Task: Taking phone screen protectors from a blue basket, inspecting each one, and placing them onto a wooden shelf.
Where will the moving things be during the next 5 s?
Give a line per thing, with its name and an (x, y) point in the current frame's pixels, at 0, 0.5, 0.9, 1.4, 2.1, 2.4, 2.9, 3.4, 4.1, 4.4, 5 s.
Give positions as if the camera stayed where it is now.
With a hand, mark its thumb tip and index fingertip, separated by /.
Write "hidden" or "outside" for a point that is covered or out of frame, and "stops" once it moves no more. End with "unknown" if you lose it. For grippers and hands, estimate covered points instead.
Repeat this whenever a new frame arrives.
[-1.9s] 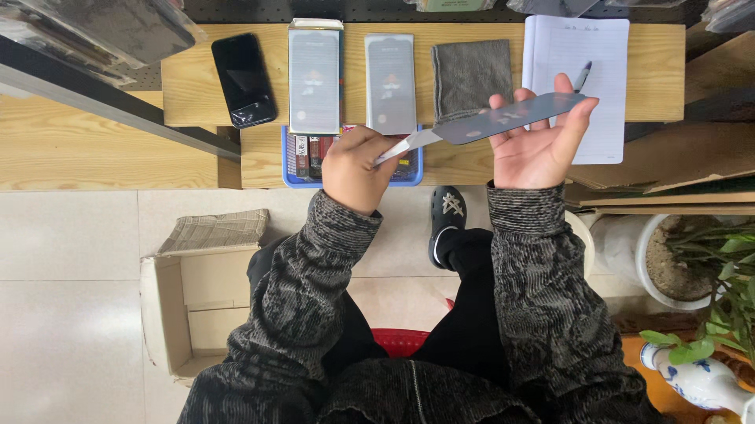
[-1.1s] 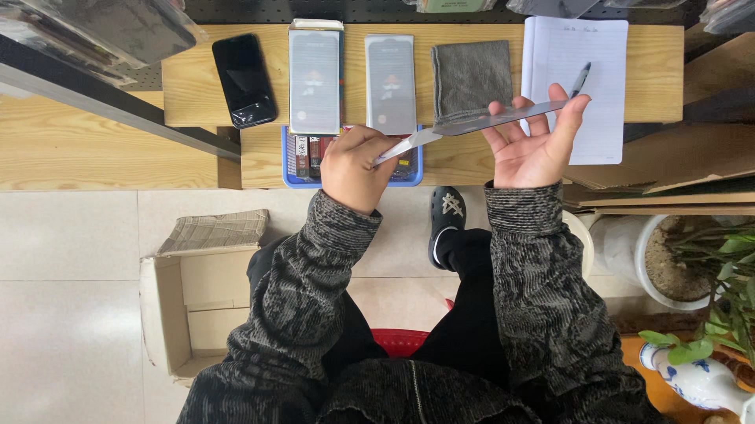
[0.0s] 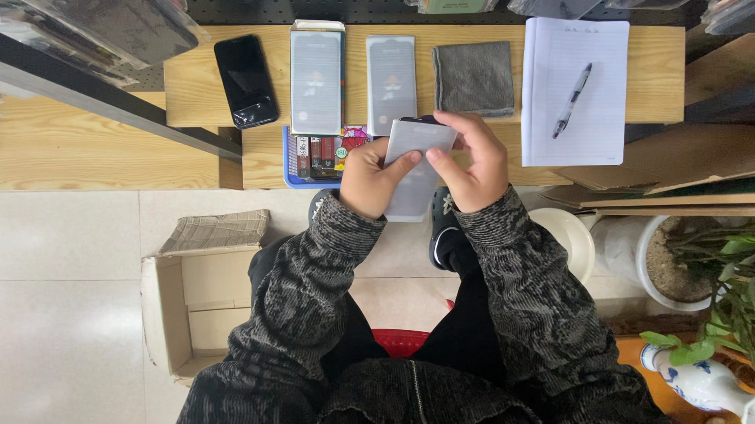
tempered glass screen protector: (415, 163) (389, 154) (375, 157) (429, 165) (436, 185) (415, 203) (382, 171) (417, 104) (359, 82) (306, 84) (316, 82)
translucent white sleeve: (414, 170) (389, 154) (375, 157) (429, 165) (436, 185) (415, 203) (382, 171) (417, 104) (359, 82) (306, 84) (316, 82)
left hand: (428, 153)/(425, 152) (390, 131)/(389, 137) (315, 107)/(333, 100) (436, 162)/(420, 158) (446, 182)/(432, 184) (423, 155)/(424, 167) (334, 117)/(358, 138) (321, 111)/(343, 105) (379, 135)/(331, 87) (332, 102)/(290, 97) (345, 117)/(303, 96)
right hand: (429, 153)/(435, 120) (387, 197)/(392, 193) (377, 217)/(376, 228) (431, 141)/(433, 175) (460, 122)/(473, 155) (426, 144)/(439, 165) (398, 177)/(404, 188) (420, 149)/(423, 170) (384, 229)/(368, 178) (380, 230)/(367, 190) (378, 209)/(373, 184)

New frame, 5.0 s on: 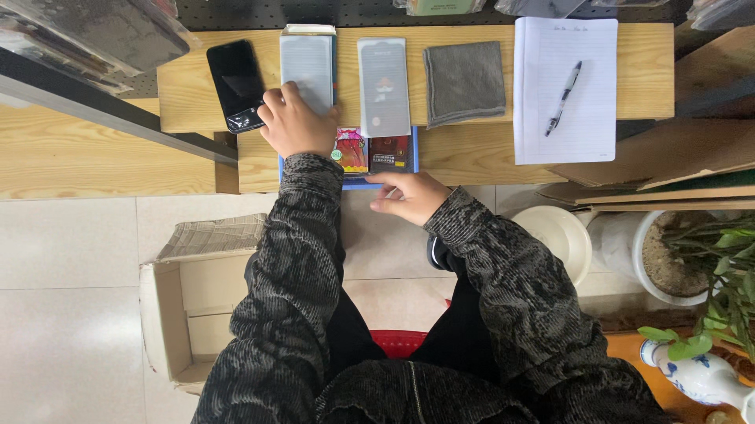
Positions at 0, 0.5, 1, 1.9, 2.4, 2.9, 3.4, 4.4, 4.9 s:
tempered glass screen protector: (383, 87) (383, 87) (383, 87) (413, 122) (384, 153) (379, 169) (379, 145) (447, 193) (480, 134)
translucent white sleeve: (383, 87) (383, 87) (383, 87) (413, 122) (384, 153) (379, 169) (380, 165) (442, 215) (452, 221)
left hand: (338, 119)/(296, 99) (338, 119)/(299, 95) (399, 129)/(379, 137) (410, 174)/(413, 187) (332, 132)/(382, 112) (317, 127)/(417, 140) (317, 129)/(424, 148) (392, 158)/(481, 175) (420, 190)/(482, 222)
right hand: (372, 210)/(367, 185) (375, 206)/(370, 181) (404, 139)/(413, 150) (412, 130)/(416, 139) (391, 188)/(392, 205) (380, 227)/(387, 240) (379, 224)/(378, 214) (492, 144)/(426, 105) (543, 100)/(493, 64)

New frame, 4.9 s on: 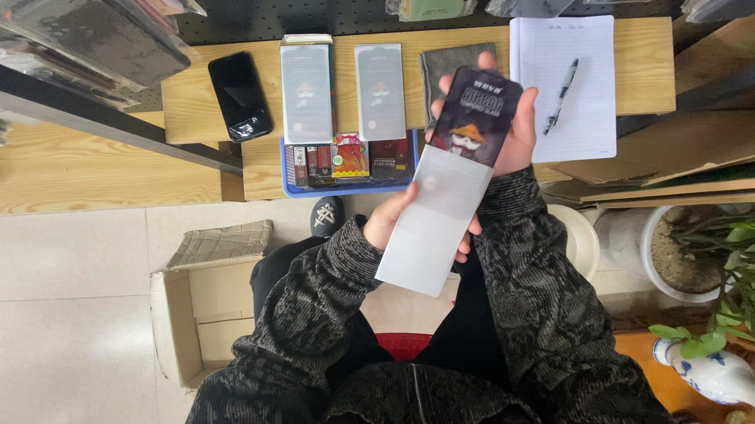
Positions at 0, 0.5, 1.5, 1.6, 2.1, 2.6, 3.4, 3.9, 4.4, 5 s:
tempered glass screen protector: (467, 134) (472, 129) (402, 183) (397, 180) (392, 177) (350, 153) (397, 178) (355, 156) (353, 156) (399, 186)
translucent white sleeve: (433, 220) (424, 225) (396, 189) (390, 186) (386, 182) (344, 160) (386, 180) (345, 161) (343, 161) (387, 187)
left hand: (413, 192)/(478, 222) (404, 177)/(480, 211) (365, 163)/(434, 171) (360, 153)/(430, 157) (357, 147)/(415, 145) (303, 127)/(374, 119) (374, 150)/(419, 142) (320, 135)/(382, 124) (308, 128)/(384, 125) (382, 159)/(427, 173)
right hand: (534, 98)/(483, 65) (536, 87)/(493, 61) (462, 132)/(434, 101) (449, 142)/(439, 99) (420, 186)/(404, 127) (369, 251)/(343, 198) (418, 187)/(413, 122) (359, 262)/(331, 209) (359, 265)/(329, 219) (432, 190)/(422, 122)

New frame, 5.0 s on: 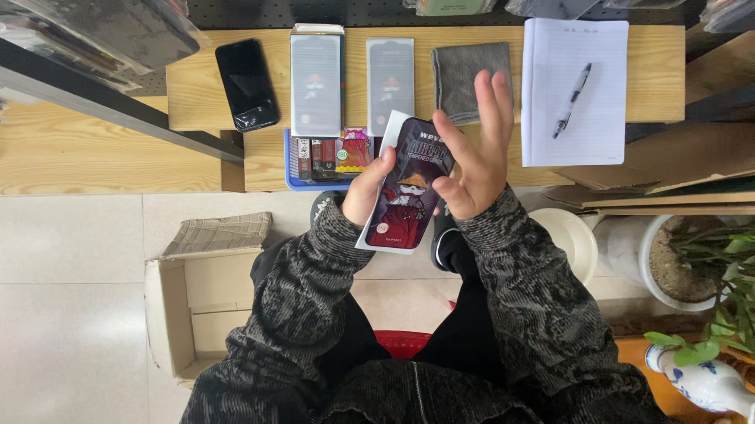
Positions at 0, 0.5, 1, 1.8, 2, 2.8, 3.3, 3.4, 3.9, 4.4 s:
tempered glass screen protector: (410, 184) (367, 147) (408, 169) (405, 170) (401, 165) (380, 146) (359, 143) (350, 137) (320, 125) (346, 131)
translucent white sleeve: (398, 184) (355, 155) (395, 178) (393, 179) (389, 174) (371, 155) (353, 149) (343, 145) (317, 137) (338, 143)
left hand: (394, 155)/(439, 171) (325, 121)/(397, 122) (385, 142)/(418, 135) (379, 150)/(423, 148) (362, 144)/(427, 145) (340, 123)/(377, 112) (317, 118)/(377, 107) (304, 109)/(369, 99) (273, 111)/(330, 81) (295, 112)/(311, 80)
right hand: (446, 189)/(439, 119) (360, 269)/(333, 223) (403, 210)/(388, 153) (453, 173)/(455, 103) (450, 172)/(453, 103) (417, 189)/(410, 119) (401, 207)/(391, 137) (398, 216)/(385, 147) (404, 242)/(374, 185) (377, 257)/(354, 203)

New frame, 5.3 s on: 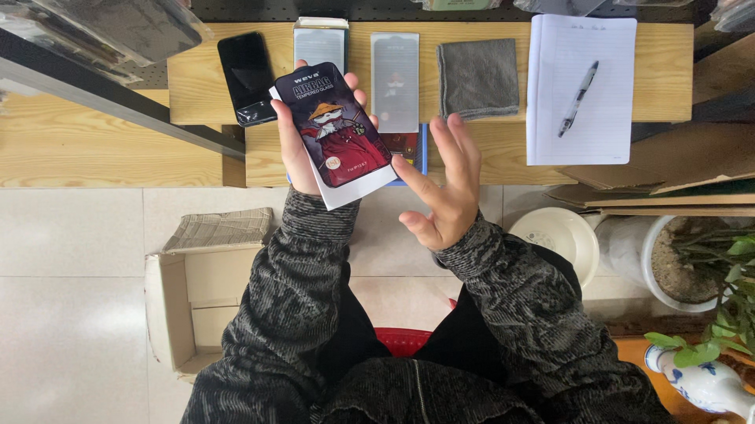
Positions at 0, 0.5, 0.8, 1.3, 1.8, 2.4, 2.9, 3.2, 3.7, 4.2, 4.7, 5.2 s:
tempered glass screen protector: (333, 124) (352, 127) (360, 129) (395, 151) (420, 174) (426, 169) (467, 158) (459, 171) (452, 169) (444, 171) (444, 169) (439, 157)
translucent white sleeve: (332, 141) (344, 141) (348, 144) (371, 156) (402, 167) (404, 172) (382, 147) (386, 151) (387, 151) (384, 151) (383, 152) (397, 154)
left hand: (277, 109)/(304, 70) (298, 112)/(315, 76) (306, 102)/(362, 84) (384, 127)/(377, 81) (435, 181)/(420, 105) (444, 190)/(429, 113) (400, 143)/(383, 95) (413, 147)/(402, 101) (412, 141)/(405, 119) (408, 137)/(391, 106) (406, 139)/(388, 107) (433, 151)/(407, 99)
right hand: (412, 225)/(395, 166) (395, 252)/(376, 195) (388, 256)/(369, 206) (410, 226)/(386, 180) (431, 188)/(422, 140) (448, 151)/(450, 99) (526, 112)/(466, 86) (517, 133)/(451, 105) (504, 127)/(441, 106) (487, 131)/(436, 106) (485, 120)/(435, 104) (459, 139)/(460, 96)

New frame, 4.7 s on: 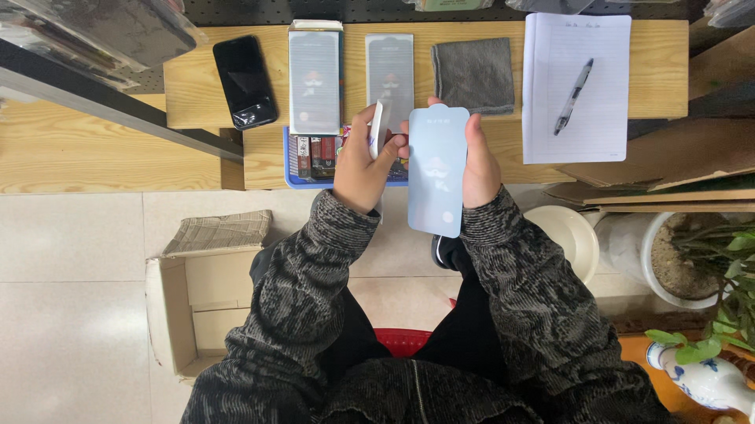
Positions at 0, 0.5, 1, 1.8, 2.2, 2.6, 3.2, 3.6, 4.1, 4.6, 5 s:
tempered glass screen protector: (438, 170) (433, 157) (434, 152) (388, 169) (389, 175) (387, 173) (390, 165) (396, 161) (398, 171) (395, 172) (392, 169)
translucent white sleeve: (377, 153) (390, 155) (415, 155) (377, 177) stops
left hand: (400, 140)/(382, 109) (425, 151)/(400, 100) (454, 184)/(419, 110) (355, 154)/(403, 131) (353, 164)/(397, 144) (355, 162)/(402, 139) (352, 147)/(402, 131) (364, 151)/(402, 128) (369, 167)/(407, 143) (362, 165)/(401, 143) (362, 155)/(404, 133)
right hand: (478, 120)/(428, 104) (451, 139)/(453, 96) (449, 136)/(466, 87) (425, 152)/(429, 139) (425, 158)/(424, 143) (425, 160)/(420, 148) (419, 156)/(421, 158) (416, 165)/(429, 157) (414, 159)/(425, 161) (421, 152)/(422, 152) (423, 148)/(421, 149)

